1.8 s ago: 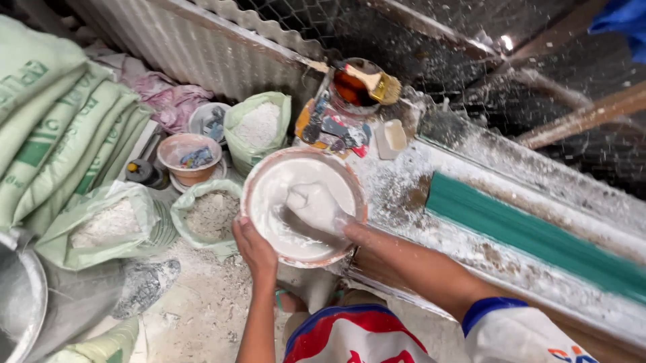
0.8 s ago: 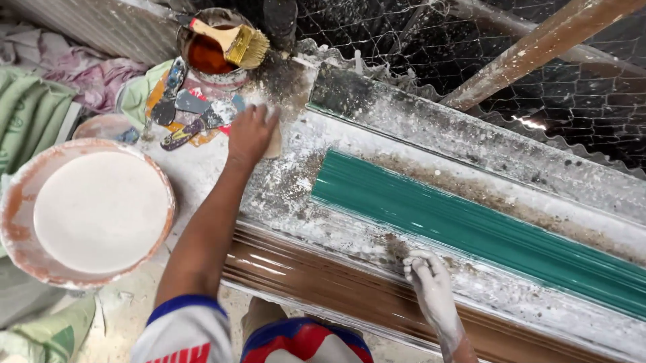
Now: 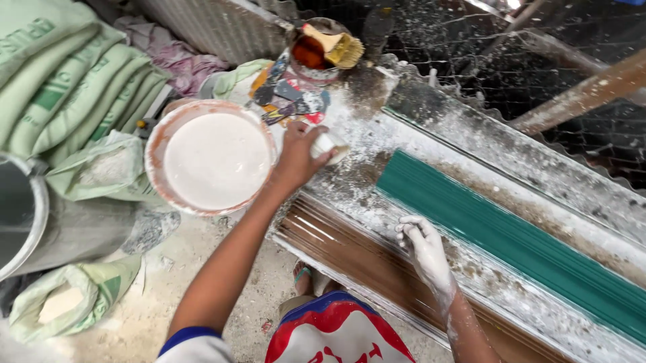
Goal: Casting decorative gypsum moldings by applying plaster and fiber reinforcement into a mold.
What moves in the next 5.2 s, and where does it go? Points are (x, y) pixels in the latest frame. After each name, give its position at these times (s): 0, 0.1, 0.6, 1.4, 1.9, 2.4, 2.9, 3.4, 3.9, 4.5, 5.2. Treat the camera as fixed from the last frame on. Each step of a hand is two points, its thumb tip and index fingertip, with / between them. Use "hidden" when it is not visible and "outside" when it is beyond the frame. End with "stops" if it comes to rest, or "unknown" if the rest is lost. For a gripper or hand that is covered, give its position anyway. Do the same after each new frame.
small white plastic scoop: (327, 147) (290, 133) (258, 140) (216, 149) (241, 136) (398, 169) (381, 168) (404, 183) (558, 250) outside outside
left hand: (333, 155)/(325, 130) (292, 139)/(276, 111) (228, 169)/(231, 150) (195, 156)/(201, 142) (209, 137)/(222, 124) (384, 164)/(379, 155) (371, 164)/(368, 161) (390, 188)/(394, 166) (544, 256)/(551, 236) outside outside
right hand: (408, 228)/(402, 222) (402, 225)/(396, 220) (393, 227)/(387, 222) (410, 238)/(404, 232) (434, 257)/(430, 251) (514, 307)/(507, 298) (530, 314)/(525, 307) (559, 328)/(556, 320) outside outside outside

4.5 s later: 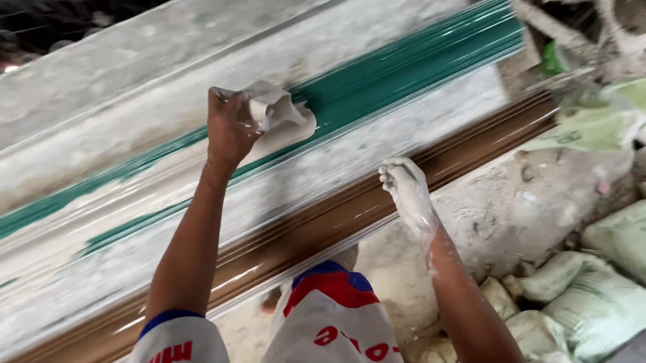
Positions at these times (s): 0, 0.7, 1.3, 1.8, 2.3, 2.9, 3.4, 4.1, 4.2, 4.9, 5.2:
small white plastic scoop: (268, 107) (493, 23) (393, 45) (313, 119) (114, 233) outside outside outside outside outside outside
left hand: (268, 123)/(250, 104) (492, 42)/(492, 15) (405, 62)/(395, 49) (327, 127)/(304, 120) (121, 237)/(100, 240) outside outside outside outside outside outside
right hand: (396, 169)/(390, 166) (508, 39)/(493, 41) outside/(486, 3) (374, 37)/(382, 44) (197, 114)/(215, 125) outside outside outside outside outside outside

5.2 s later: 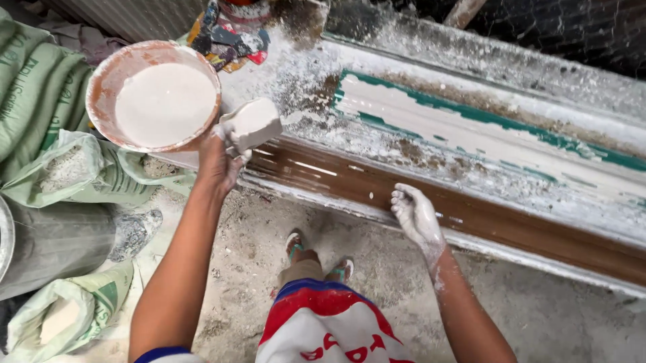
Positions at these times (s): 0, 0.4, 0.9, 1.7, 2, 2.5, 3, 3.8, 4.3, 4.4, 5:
small white plastic scoop: (253, 124) (260, 150) (267, 157) (514, 219) (637, 248) outside outside outside outside outside (592, 243)
left hand: (232, 126)/(234, 123) (244, 152)/(244, 146) (258, 157)/(248, 147) (488, 210)/(489, 191) (588, 239)/(600, 222) outside outside outside outside outside (568, 236)/(560, 218)
right hand: (406, 189)/(397, 188) (432, 216)/(423, 214) (435, 232)/(428, 229) (567, 290)/(560, 285) outside/(645, 303) outside outside outside outside outside (563, 173)/(549, 175)

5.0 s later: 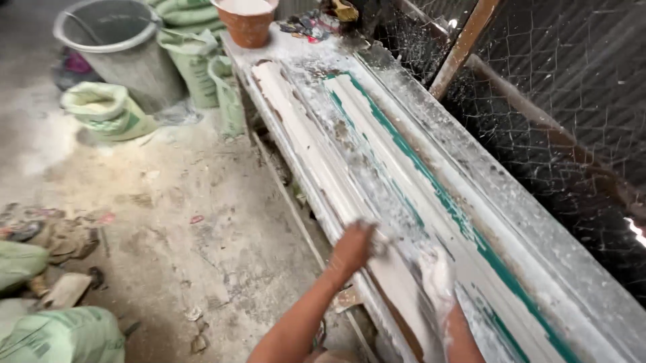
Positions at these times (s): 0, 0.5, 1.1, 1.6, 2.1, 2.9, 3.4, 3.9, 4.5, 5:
small white plastic scoop: (378, 242) (352, 99) (287, 36) (286, 72) stops
left hand: (378, 250)/(381, 227) (353, 119)/(355, 104) (285, 67)/(277, 59) (347, 103)/(332, 93) (374, 156)/(356, 141) outside/(516, 356) outside outside outside outside
right hand: (437, 245)/(427, 240) (408, 131)/(401, 139) (358, 72)/(349, 76) (333, 91)/(338, 87) (366, 141)/(368, 131) outside/(540, 348) outside outside outside outside

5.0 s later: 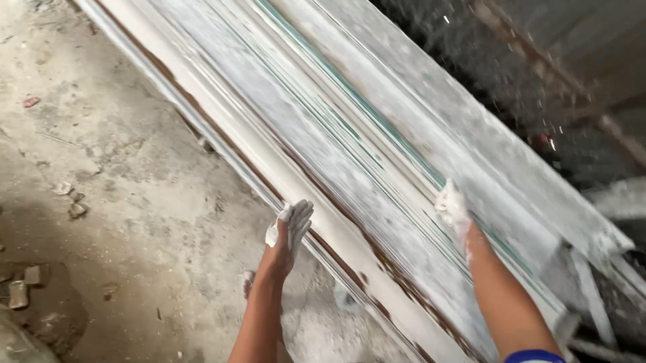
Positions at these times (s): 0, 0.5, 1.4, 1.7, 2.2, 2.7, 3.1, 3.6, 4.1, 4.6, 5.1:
left hand: (284, 217)/(307, 205) (131, 101)/(160, 104) outside outside outside outside (171, 57)/(144, 42) (269, 147)/(244, 135) (357, 259)/(327, 242) outside/(426, 346) outside
right hand: (452, 181)/(451, 197) (277, 35)/(274, 56) outside outside outside outside (157, 47)/(154, 34) (251, 133)/(242, 115) (347, 257)/(335, 233) outside/(460, 359) outside

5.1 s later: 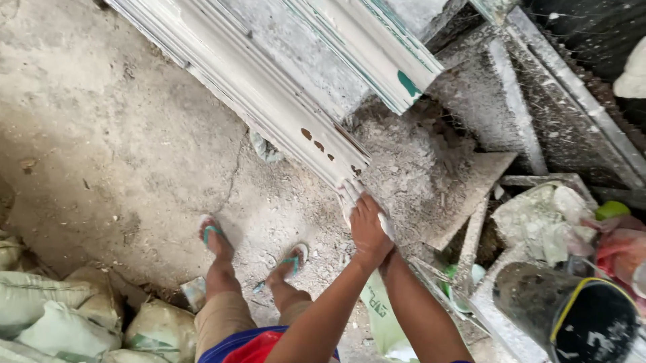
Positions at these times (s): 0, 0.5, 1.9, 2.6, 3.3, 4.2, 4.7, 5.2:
left hand: (383, 226)/(362, 196) (240, 206)/(267, 190) outside outside outside outside outside outside
right hand: (378, 218)/(366, 209) (367, 145)/(363, 170) outside outside outside outside outside outside

